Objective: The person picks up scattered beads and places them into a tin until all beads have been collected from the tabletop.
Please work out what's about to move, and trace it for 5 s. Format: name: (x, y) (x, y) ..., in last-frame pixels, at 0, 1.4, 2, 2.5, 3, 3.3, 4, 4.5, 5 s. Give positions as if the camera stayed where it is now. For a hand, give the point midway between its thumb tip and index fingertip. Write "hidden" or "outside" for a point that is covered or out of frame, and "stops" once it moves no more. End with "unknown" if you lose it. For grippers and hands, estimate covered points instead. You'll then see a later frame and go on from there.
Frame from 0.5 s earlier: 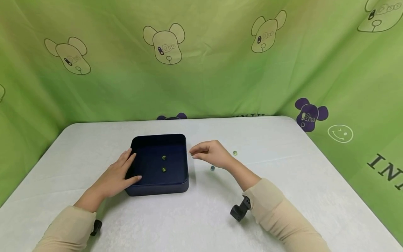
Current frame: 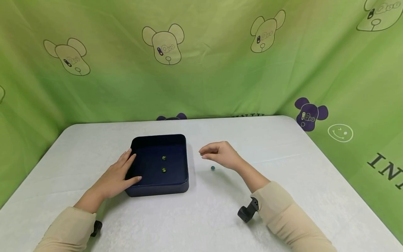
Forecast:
right hand: (211, 155) (240, 147) (247, 146) (247, 149) (244, 151) (245, 151) (244, 150) (247, 150) (244, 150)

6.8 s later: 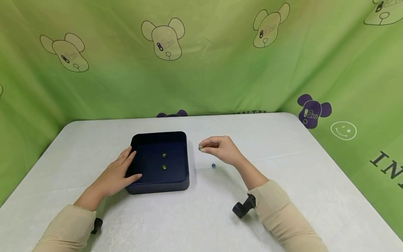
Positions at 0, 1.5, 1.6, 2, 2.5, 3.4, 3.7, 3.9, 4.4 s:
clear green glass bead: (200, 148) (173, 152) (172, 152) (166, 151) (159, 153) (155, 160) stops
right hand: (211, 148) (184, 152) (183, 152) (176, 152) (171, 154) (166, 163) stops

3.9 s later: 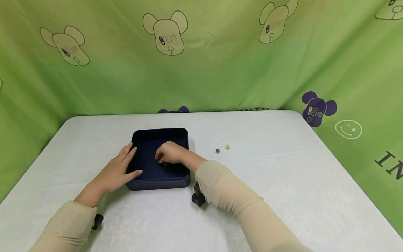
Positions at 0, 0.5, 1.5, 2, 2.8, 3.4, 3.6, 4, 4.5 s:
right hand: (168, 162) (169, 162) (169, 161) (170, 158) (177, 156) (184, 153) (188, 151) (195, 150) (204, 148)

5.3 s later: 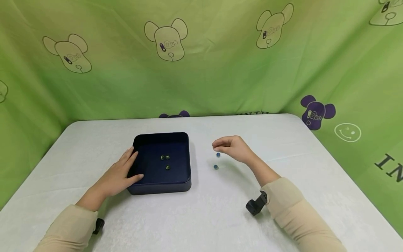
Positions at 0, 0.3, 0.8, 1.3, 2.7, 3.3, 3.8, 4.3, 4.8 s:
yellow-green glass bead: (228, 151) (228, 151) (228, 151) (228, 151) (228, 150) (228, 149) (223, 147) (210, 148) (192, 147)
right hand: (224, 147) (230, 146) (236, 146) (238, 147) (238, 149) (238, 148) (233, 146) (220, 147) (202, 148)

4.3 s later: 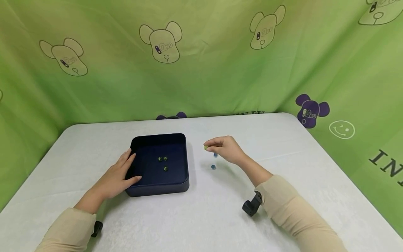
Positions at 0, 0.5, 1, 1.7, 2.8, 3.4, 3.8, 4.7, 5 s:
yellow-green glass bead: (206, 148) (188, 147) (176, 152) (165, 155) (157, 163) (155, 167) (156, 168) (160, 168) (160, 168)
right hand: (216, 147) (199, 148) (187, 152) (176, 154) (167, 163) (167, 169) (167, 169) (168, 165) (169, 162)

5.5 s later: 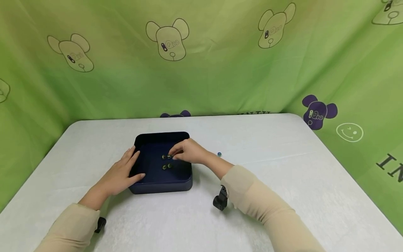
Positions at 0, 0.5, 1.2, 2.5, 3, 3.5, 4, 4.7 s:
blue glass bead: (219, 154) hidden hidden (219, 153) (219, 153) (217, 150) (212, 146) (193, 144)
right hand: (182, 157) (195, 150) (211, 149) (229, 153) (228, 154) (228, 149) (221, 146) (203, 145)

